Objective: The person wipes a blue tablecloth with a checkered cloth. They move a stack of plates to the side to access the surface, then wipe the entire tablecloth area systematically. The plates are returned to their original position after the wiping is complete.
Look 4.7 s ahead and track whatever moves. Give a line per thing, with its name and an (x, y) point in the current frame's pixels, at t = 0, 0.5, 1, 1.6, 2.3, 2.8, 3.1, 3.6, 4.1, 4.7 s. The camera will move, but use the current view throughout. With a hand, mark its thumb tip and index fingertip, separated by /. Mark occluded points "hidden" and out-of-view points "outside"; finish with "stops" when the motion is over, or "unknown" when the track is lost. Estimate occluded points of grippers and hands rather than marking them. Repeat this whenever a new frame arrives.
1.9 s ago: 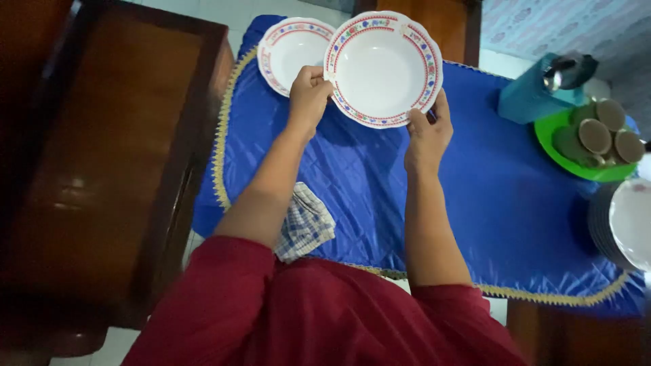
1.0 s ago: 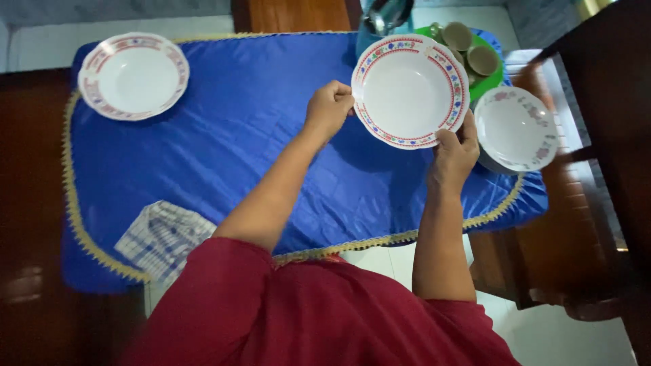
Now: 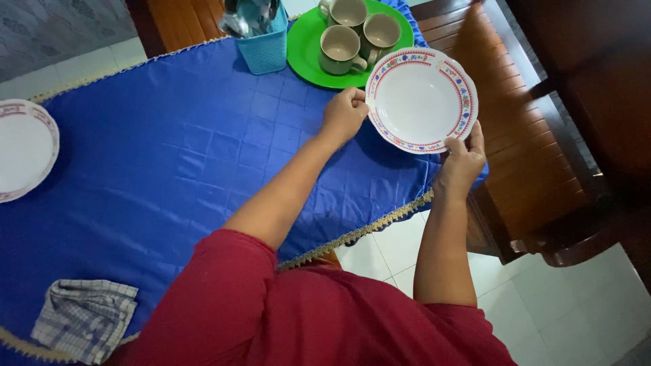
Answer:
white plate with red patterned rim: (422, 101) (426, 104) (429, 104) (429, 103) (429, 101) (436, 88) stops
white plate with red patterned rim: (16, 149) (16, 149) (16, 149) (16, 149) (16, 149) (16, 149) (16, 149) (16, 149) (25, 157) (40, 163)
left hand: (363, 106)/(367, 99) (370, 109)/(373, 102) (373, 109)/(376, 102) (376, 107)/(378, 102) (379, 105)/(376, 98) (294, 115)/(293, 104) (167, 137)/(158, 128) (68, 181)/(74, 175) (2, 203)/outside outside
right hand: (445, 140)/(477, 116) (448, 143)/(479, 122) (448, 141)/(479, 121) (446, 140)/(478, 120) (448, 137)/(481, 119) (381, 117)/(397, 95) (219, 150)/(215, 129) (82, 169)/(100, 149) (72, 178)/(82, 157) (77, 199)/(85, 173)

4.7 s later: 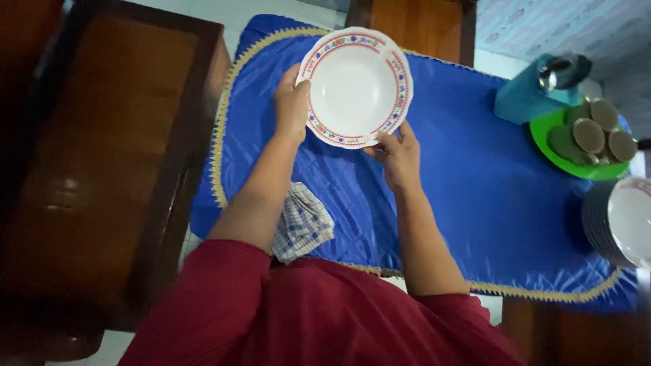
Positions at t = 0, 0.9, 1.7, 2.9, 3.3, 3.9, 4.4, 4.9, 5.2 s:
white plate with red patterned rim: (354, 88) (598, 182) outside outside (647, 227) stops
left hand: (307, 87)/(310, 63) (544, 152)/(549, 137) (602, 185)/(609, 176) (595, 191)/(596, 183) (589, 191)/(591, 182) (578, 189)/(584, 175) (585, 191)/(591, 174) (476, 157)/(474, 135) (349, 134)/(337, 119)
right hand: (375, 132)/(382, 115) (603, 235)/(609, 217) outside outside outside outside outside (619, 224)/(633, 215) (367, 221)/(369, 191)

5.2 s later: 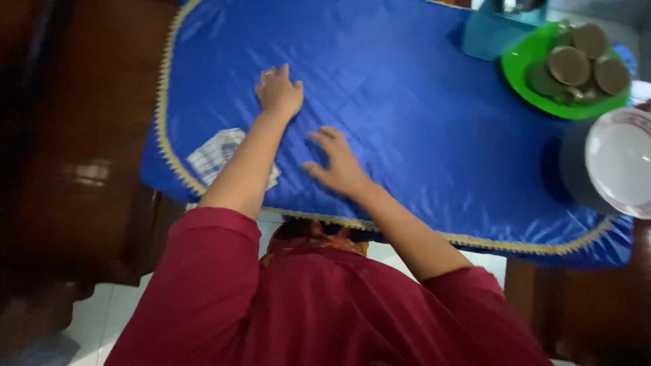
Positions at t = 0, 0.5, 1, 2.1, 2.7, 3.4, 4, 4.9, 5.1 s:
checkered cloth: (222, 158) (228, 170) (513, 158) (429, 95) (432, 88) (390, 70) (393, 63) (345, 102) (462, 107)
left hand: (298, 82)/(286, 66) (219, 90)/(209, 69) (324, 101)/(313, 76) (367, 79)/(348, 57) (364, 79)/(353, 56) (359, 83)/(353, 59) (309, 56)/(299, 36) (312, 59)/(300, 37) (311, 60)/(298, 39)
right hand: (305, 165)/(309, 135) (241, 173)/(219, 147) (513, 159)/(537, 152) (420, 117)/(431, 89) (419, 110)/(438, 77) (382, 94)/(396, 62) (381, 86)/(400, 56) (346, 119)/(351, 89) (454, 109)/(475, 102)

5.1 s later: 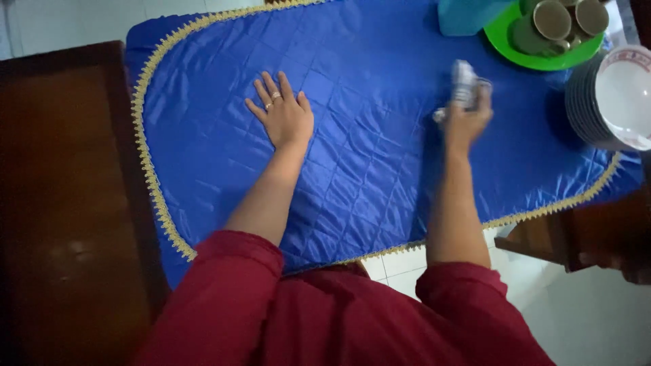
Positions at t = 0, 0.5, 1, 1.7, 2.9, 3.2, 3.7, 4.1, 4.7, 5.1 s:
checkered cloth: (464, 89) (338, 74) (309, 51) (276, 56) (274, 21) (239, 32) (174, 45) (208, 10) (222, 8) (139, 71)
left hand: (301, 94)/(278, 75) (301, 95)/(280, 76) (301, 92)/(280, 73) (299, 98)/(278, 76) (216, 107)/(180, 96) (215, 108)/(180, 96) (218, 113)/(184, 98) (220, 111)/(186, 98) stops
right hand: (456, 94)/(477, 82) (343, 91)/(344, 60) (319, 78)/(310, 42) (287, 69)/(275, 41) (277, 48)/(272, 6) (238, 39)/(241, 11) (191, 68)/(167, 30) (213, 33)/outside (223, 20)/outside (147, 85)/(134, 53)

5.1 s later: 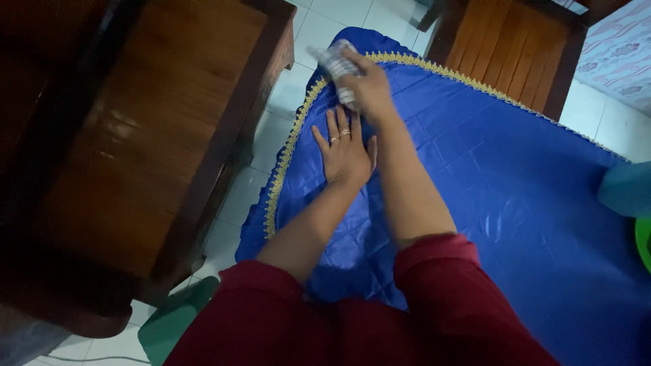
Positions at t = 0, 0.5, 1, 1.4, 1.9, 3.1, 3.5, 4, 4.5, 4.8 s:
checkered cloth: (338, 67) (411, 70) (501, 104) (429, 110) (424, 120) (510, 136) (506, 143) (387, 132) (325, 141) (382, 95)
left hand: (372, 136)/(353, 109) (373, 139)/(353, 111) (373, 139)/(354, 112) (373, 139)/(353, 112) (370, 138)/(351, 111) (370, 135)/(351, 110) (365, 138)/(349, 113) (330, 149)/(317, 124) (327, 149)/(295, 117) (322, 150)/(289, 117)
right hand: (337, 82)/(344, 50) (399, 95)/(416, 65) (483, 118)/(513, 102) (428, 127)/(439, 103) (423, 142)/(434, 110) (494, 150)/(520, 128) (497, 154)/(519, 137) (388, 148)/(402, 127) (323, 159)/(323, 131) (372, 108)/(393, 86)

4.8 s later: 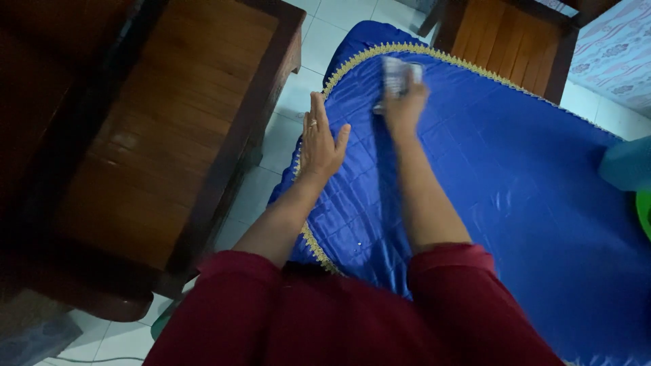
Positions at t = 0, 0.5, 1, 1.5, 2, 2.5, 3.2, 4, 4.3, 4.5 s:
checkered cloth: (399, 79) (343, 101) (327, 102) (412, 145) (440, 149) (404, 117) (441, 129) (506, 164) (462, 116) (456, 110)
left hand: (349, 124)/(318, 94) (360, 118)/(340, 105) (326, 120)/(327, 100) (397, 162)/(412, 145) (428, 163)/(441, 145) (393, 126)/(403, 111) (431, 142)/(437, 127) (485, 172)/(499, 159) (444, 127)/(455, 114) (445, 126)/(449, 107)
right hand: (388, 92)/(409, 70) (358, 138)/(359, 102) (408, 179)/(423, 159) (412, 182)/(425, 163) (432, 196)/(443, 176) (450, 206)/(463, 187) (470, 214)/(482, 192) (476, 216)/(487, 197) (480, 215)/(489, 197) (481, 214)/(491, 196)

